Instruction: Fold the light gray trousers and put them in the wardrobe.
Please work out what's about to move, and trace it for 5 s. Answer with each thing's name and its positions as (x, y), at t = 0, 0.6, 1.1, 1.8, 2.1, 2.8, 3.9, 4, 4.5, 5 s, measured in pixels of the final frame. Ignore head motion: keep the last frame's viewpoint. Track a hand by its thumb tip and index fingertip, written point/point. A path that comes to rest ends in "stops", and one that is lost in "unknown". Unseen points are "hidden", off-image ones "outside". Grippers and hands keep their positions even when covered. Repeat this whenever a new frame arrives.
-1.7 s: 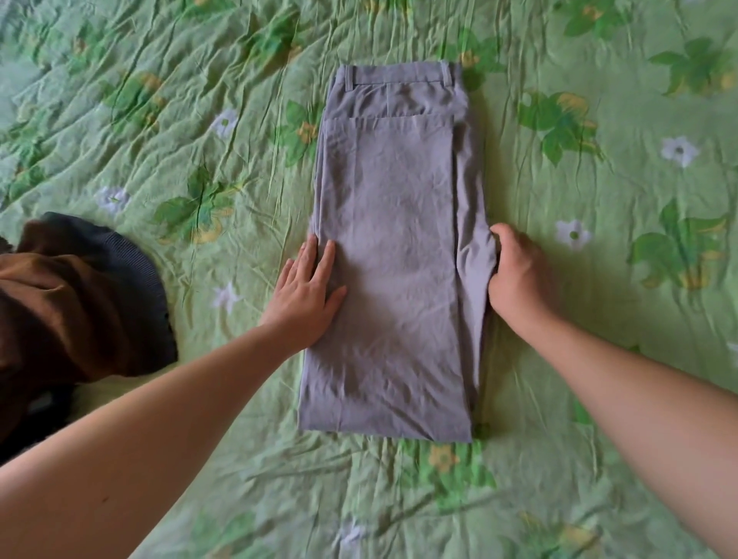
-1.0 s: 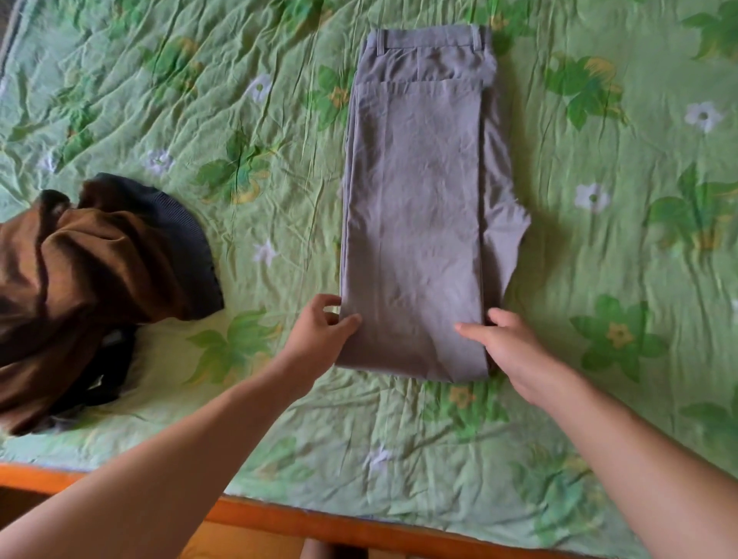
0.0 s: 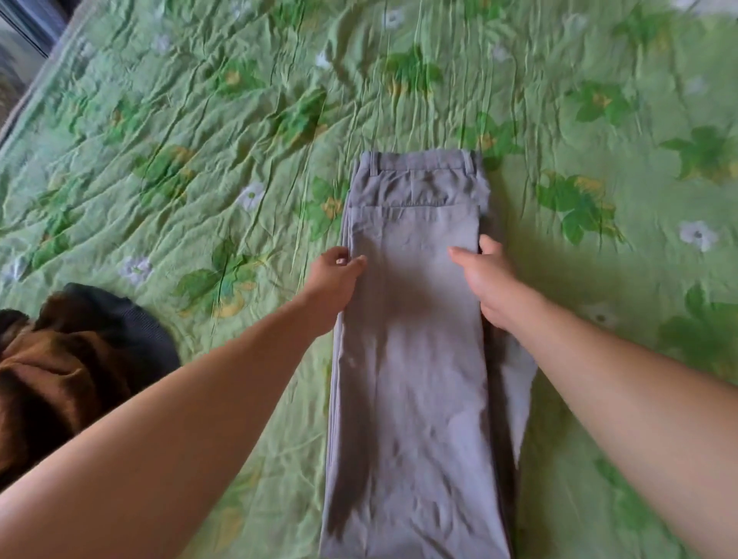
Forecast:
light gray trousers: (417, 346) (420, 316) (418, 315) (424, 323) (424, 329) (434, 259) (433, 417) (436, 456) (448, 416) (448, 400)
left hand: (365, 260)/(361, 261) (369, 200)/(353, 159) (400, 270)/(383, 229) (355, 501)/(352, 437) (316, 471)/(354, 437) (357, 243)/(362, 257) (358, 490)/(350, 511) (359, 538)/(352, 557) (366, 366)/(363, 353) (376, 336)/(367, 321)
right hand: (448, 251)/(452, 248) (451, 196)/(466, 152) (418, 269)/(439, 229) (458, 508)/(484, 437) (529, 485)/(487, 440) (505, 262)/(493, 271) (489, 510)/(477, 493) (490, 552)/(476, 537) (507, 391)/(521, 367) (506, 360)/(526, 344)

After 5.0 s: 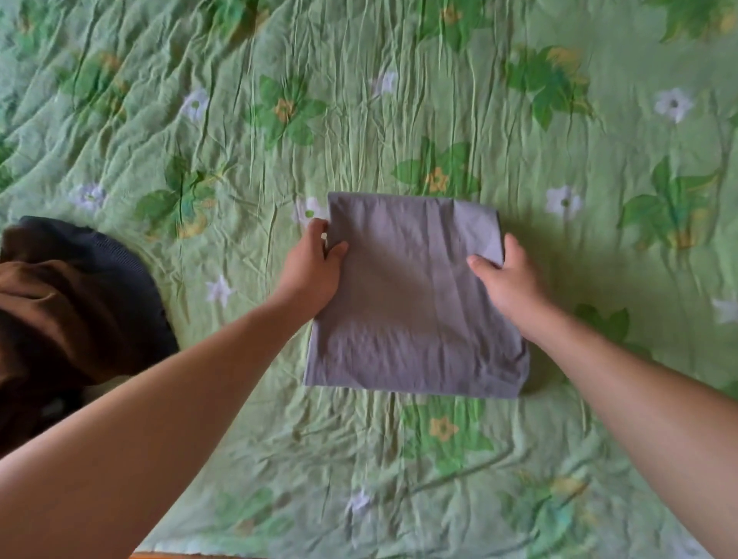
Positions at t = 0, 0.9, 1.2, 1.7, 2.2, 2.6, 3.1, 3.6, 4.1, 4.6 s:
light gray trousers: (415, 296) (411, 303) (412, 311) (425, 208) (412, 255) (413, 259) (420, 255) (454, 294) hidden hidden
left hand: (341, 242)/(331, 229) (392, 246)/(382, 197) (373, 256)/(364, 236) (343, 306)/(376, 259) (382, 269)/(379, 221) (391, 231)/(388, 188) (366, 256)/(349, 214) (376, 304)/(376, 232) unknown
right hand: (470, 254)/(491, 238) (418, 237)/(440, 201) (451, 258)/(458, 240) (486, 309)/(469, 258) (414, 259)/(432, 208) (415, 222)/(426, 182) (452, 278)/(477, 240) (516, 318)/(517, 251) unknown

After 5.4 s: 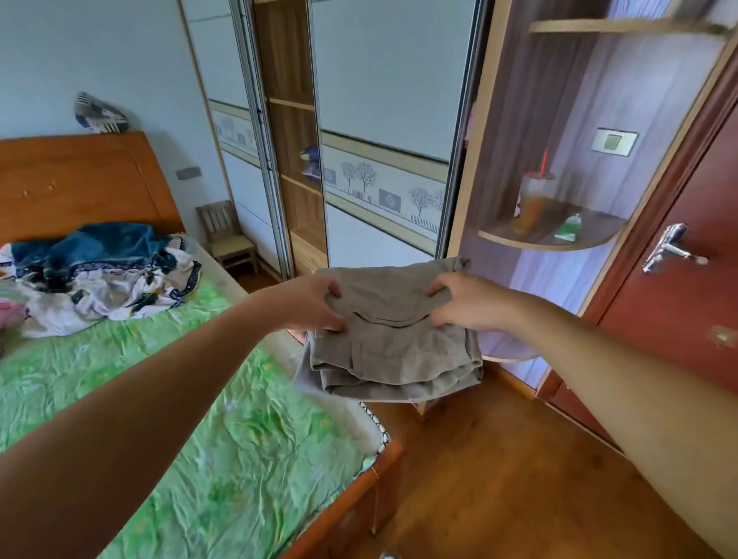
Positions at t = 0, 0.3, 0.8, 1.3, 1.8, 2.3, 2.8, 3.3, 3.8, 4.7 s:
light gray trousers: (392, 331) (384, 256) (376, 218) (345, 197) (285, 151) (259, 134) (243, 99) (274, 92) (296, 90) (329, 94)
left hand: (344, 324)/(342, 294) (348, 255)/(344, 233) (347, 219)/(336, 204) (321, 200)/(309, 189) (264, 152)/(256, 142) (240, 132)/(234, 126) (227, 95)/(225, 89) (263, 88)/(265, 83) (289, 83)/(294, 79) (327, 90)/(329, 89)
right hand: (431, 318)/(423, 288) (411, 248)/(407, 230) (396, 209)/(387, 198) (359, 189)/(352, 185) (297, 143)/(296, 142) (272, 124)/(273, 126) (257, 91)/(259, 92) (287, 87)/(290, 87) (307, 87)/(308, 85) (335, 84)/(341, 81)

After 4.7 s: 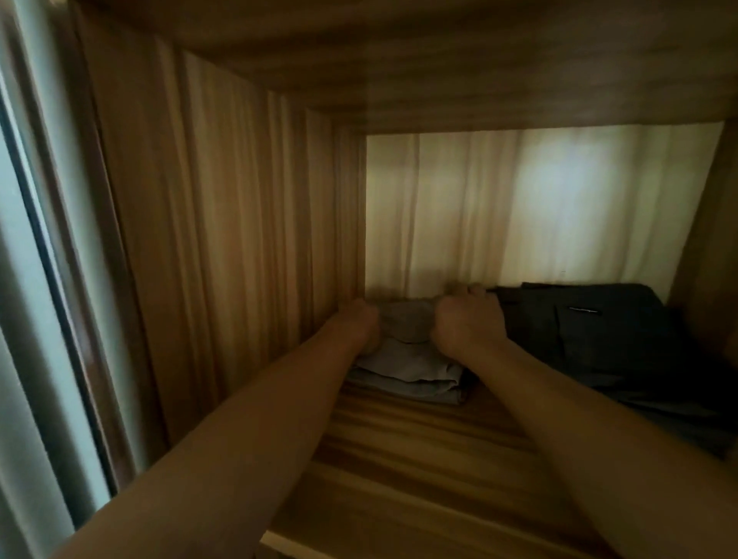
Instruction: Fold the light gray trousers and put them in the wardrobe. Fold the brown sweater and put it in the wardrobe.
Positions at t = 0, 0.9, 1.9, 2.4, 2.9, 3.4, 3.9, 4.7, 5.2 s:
light gray trousers: (406, 348) (402, 337) (394, 339) (394, 339) (394, 339) hidden hidden hidden hidden
left hand: (379, 330)/(371, 317) (375, 362)/(380, 336) (366, 422)/(361, 419) (472, 527)/(460, 513) outside unknown
right hand: (435, 323)/(441, 307) (397, 377)/(417, 354) (501, 456)/(489, 426) outside unknown

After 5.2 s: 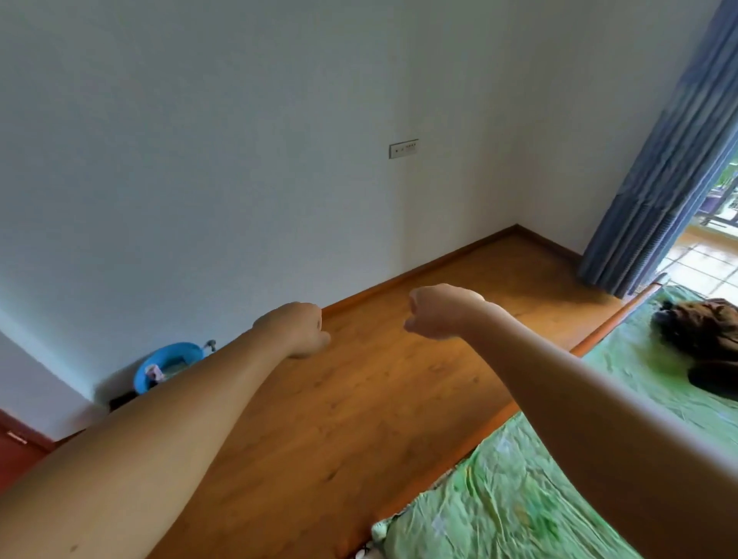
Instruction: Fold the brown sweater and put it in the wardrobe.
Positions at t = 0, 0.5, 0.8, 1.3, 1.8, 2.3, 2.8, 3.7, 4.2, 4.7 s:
brown sweater: (706, 328) (706, 328) (706, 328) (706, 328) (706, 328) (706, 328) (706, 328) (733, 331) outside outside
left hand: (322, 333)/(315, 335) (328, 253)/(327, 253) (338, 228)/(337, 229) (440, 217)/(437, 217) (556, 205)/(554, 204) (629, 206)/(631, 208) (689, 238)/(695, 243) (690, 299)/(705, 311) outside outside
right hand: (408, 320)/(414, 310) (383, 262)/(392, 262) (382, 239)/(393, 240) (478, 236)/(492, 241) (592, 237)/(604, 240) (663, 230)/(671, 236) (724, 267)/(731, 276) (692, 319)/(700, 323) outside outside

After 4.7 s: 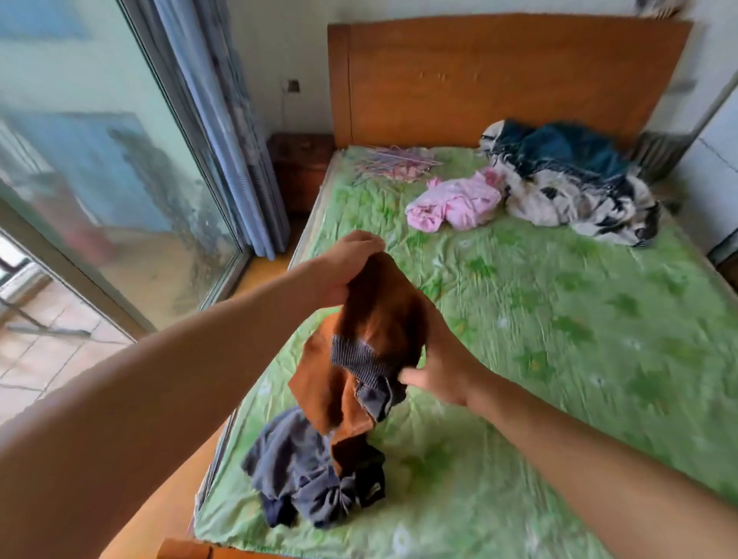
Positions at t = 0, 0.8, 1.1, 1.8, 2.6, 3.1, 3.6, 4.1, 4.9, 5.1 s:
brown sweater: (363, 352) (563, 346) (589, 326) (557, 342) (616, 367) (721, 428) (686, 446) (611, 393) (534, 387) (534, 381)
left hand: (383, 249)/(385, 247) (617, 361)/(556, 306) (537, 303)/(540, 291) (512, 279)/(542, 185) (534, 187)/(525, 189) outside/(724, 124) (646, 325)/(648, 321) (549, 325)/(565, 283) (524, 408)/(516, 383) (521, 425)/(509, 399)
right hand: (395, 367)/(396, 293) (619, 160)/(602, 125) outside/(711, 94) outside outside outside outside outside/(733, 303) (581, 415)/(581, 392) (593, 439)/(595, 415)

